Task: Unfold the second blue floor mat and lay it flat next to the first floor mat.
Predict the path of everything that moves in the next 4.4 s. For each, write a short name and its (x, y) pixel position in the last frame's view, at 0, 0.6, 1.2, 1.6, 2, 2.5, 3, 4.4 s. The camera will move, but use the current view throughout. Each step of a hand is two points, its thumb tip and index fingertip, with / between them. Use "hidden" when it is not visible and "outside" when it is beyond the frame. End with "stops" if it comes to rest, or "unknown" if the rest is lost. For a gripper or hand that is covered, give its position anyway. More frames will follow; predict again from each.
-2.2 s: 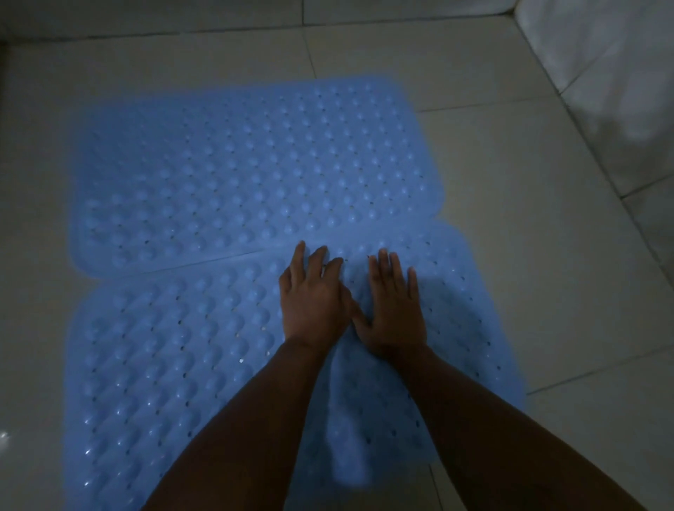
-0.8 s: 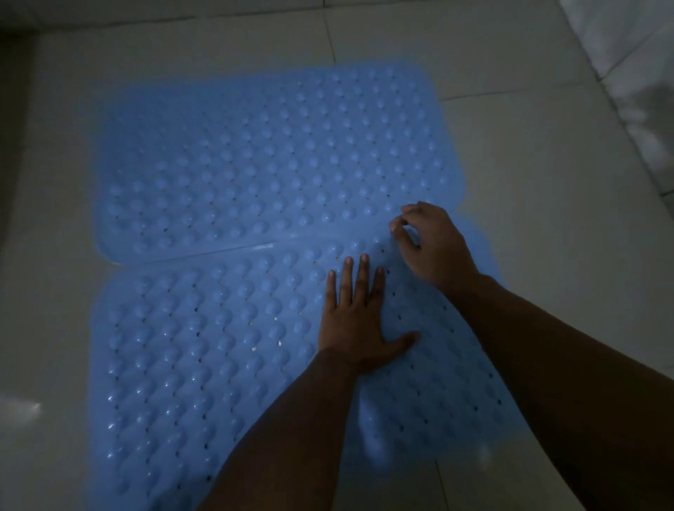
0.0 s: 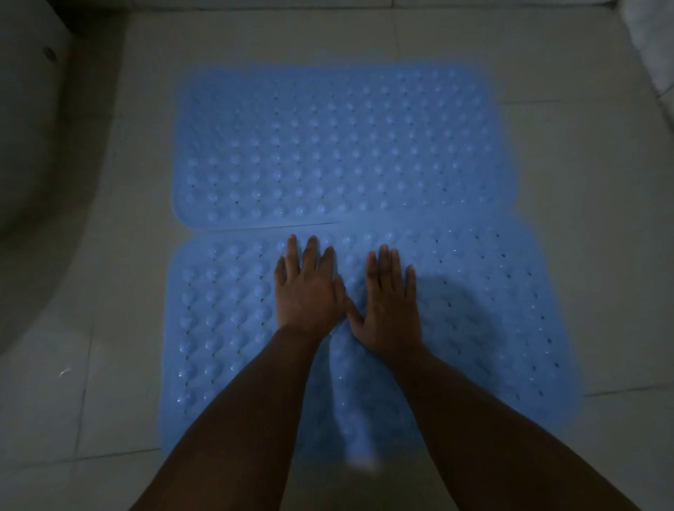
left hand: (336, 280)/(325, 252) (323, 275)/(309, 244) (382, 305)/(355, 261) (385, 315)/(355, 263) (288, 279)/(283, 259) (249, 274)/(238, 253) (237, 278)/(228, 256) (236, 282)/(239, 272)
right hand: (349, 295)/(377, 258) (348, 275)/(371, 251) (377, 220)/(373, 219) (383, 224)/(378, 225) (319, 259)/(323, 248) (276, 316)/(302, 275) (272, 301)/(293, 267) (265, 252)/(262, 253)

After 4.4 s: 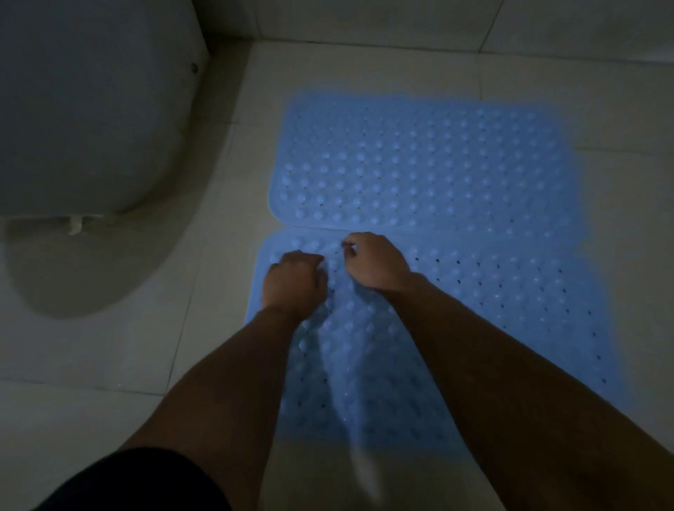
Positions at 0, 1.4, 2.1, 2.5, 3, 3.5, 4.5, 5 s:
left hand: (322, 270)/(321, 263) (305, 301)/(289, 268) (317, 308)/(287, 269) (305, 283)/(291, 272) (323, 338)/(298, 297) (313, 326)/(300, 297) (286, 304)/(278, 283) (382, 327)/(375, 299)
right hand: (348, 249)/(343, 250) (316, 253)/(313, 245) (323, 244)/(321, 242) (338, 257)/(335, 254) (347, 253)/(342, 249) (338, 275)/(337, 269) (300, 349)/(327, 308) (404, 269)/(402, 255)

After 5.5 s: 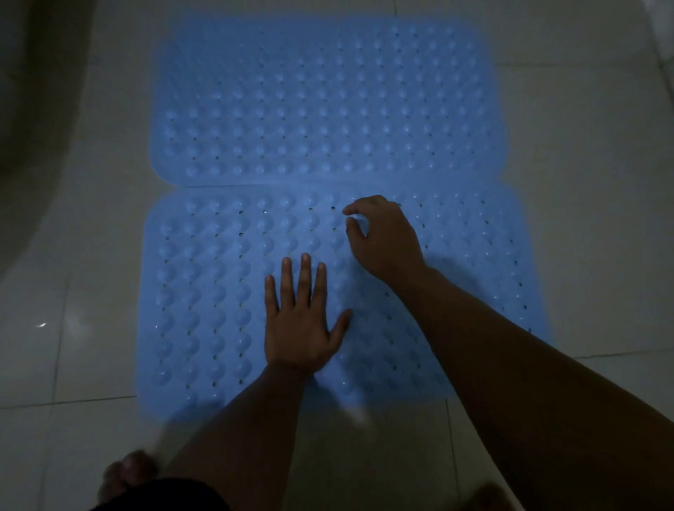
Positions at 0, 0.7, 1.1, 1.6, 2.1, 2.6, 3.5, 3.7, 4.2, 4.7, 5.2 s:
left hand: (345, 310)/(315, 266) (323, 276)/(317, 254) (296, 273)/(288, 246) (325, 279)/(320, 250) (439, 322)/(420, 275) (446, 312)/(422, 275) (409, 280)/(404, 255) (406, 284)/(400, 258) (452, 272)/(444, 246) (447, 279)/(442, 254) (446, 294)/(438, 268)
right hand: (352, 220)/(347, 212) (334, 309)/(346, 267) (325, 301)/(348, 264) (358, 257)/(357, 240) (439, 235)/(432, 229) (461, 239)/(456, 233) (418, 304)/(444, 266) (415, 304)/(440, 264) (479, 284)/(494, 259) (471, 304)/(497, 269) (484, 292)/(501, 264)

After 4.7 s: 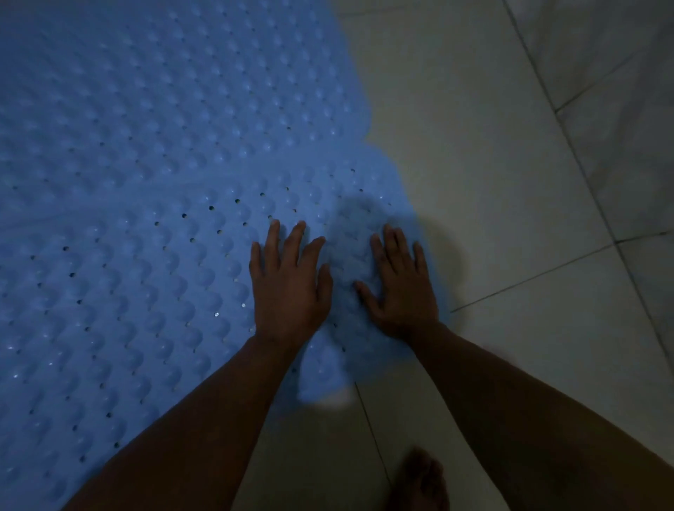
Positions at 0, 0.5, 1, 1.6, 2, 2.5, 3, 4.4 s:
left hand: (323, 265)/(314, 239) (321, 283)/(311, 256) (312, 297)/(302, 270) (378, 326)/(356, 283) (390, 336)/(354, 287) (264, 338)/(258, 299) (200, 351)/(191, 304) (269, 358)/(236, 309)
right hand: (360, 281)/(380, 238) (363, 268)/(380, 232) (363, 314)/(388, 269) (392, 246)/(396, 246) (375, 241)/(378, 241) (302, 281)/(307, 266) (235, 358)/(258, 303) (210, 257)/(217, 254)

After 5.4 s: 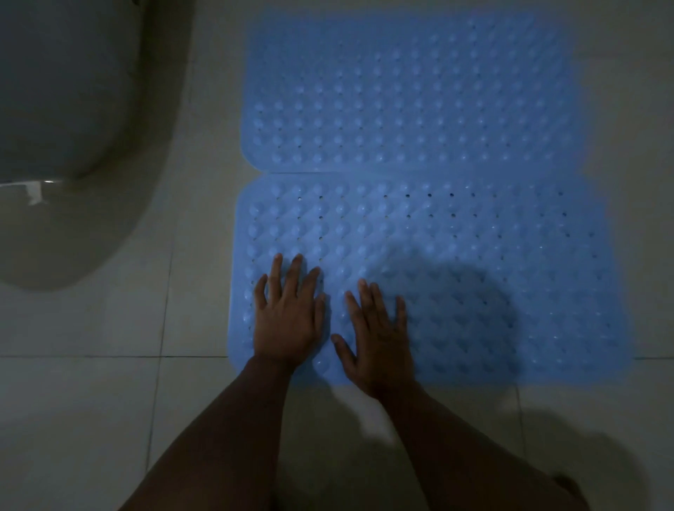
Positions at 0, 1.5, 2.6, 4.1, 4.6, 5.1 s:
left hand: (319, 296)/(310, 272) (372, 327)/(353, 282) (217, 319)/(210, 293) (312, 316)/(279, 273) (325, 250)/(311, 242) (408, 185)/(325, 143)
right hand: (338, 336)/(352, 297) (386, 244)/(389, 249) (270, 338)/(283, 295) (351, 233)/(345, 232) (390, 215)/(389, 206) (589, 162)/(555, 153)

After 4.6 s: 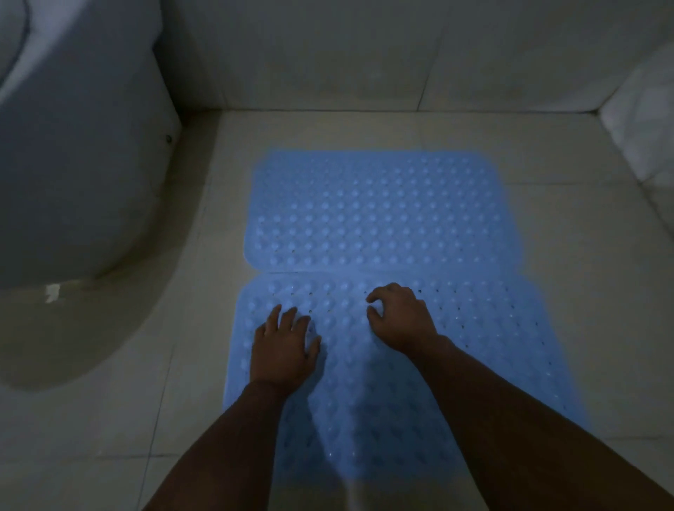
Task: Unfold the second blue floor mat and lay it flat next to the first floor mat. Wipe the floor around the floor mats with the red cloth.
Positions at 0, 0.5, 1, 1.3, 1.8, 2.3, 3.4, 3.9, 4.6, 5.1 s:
left hand: (316, 342)/(303, 333) (366, 351)/(323, 305) unknown
right hand: (370, 311)/(370, 302) (460, 327)/(455, 309) unknown

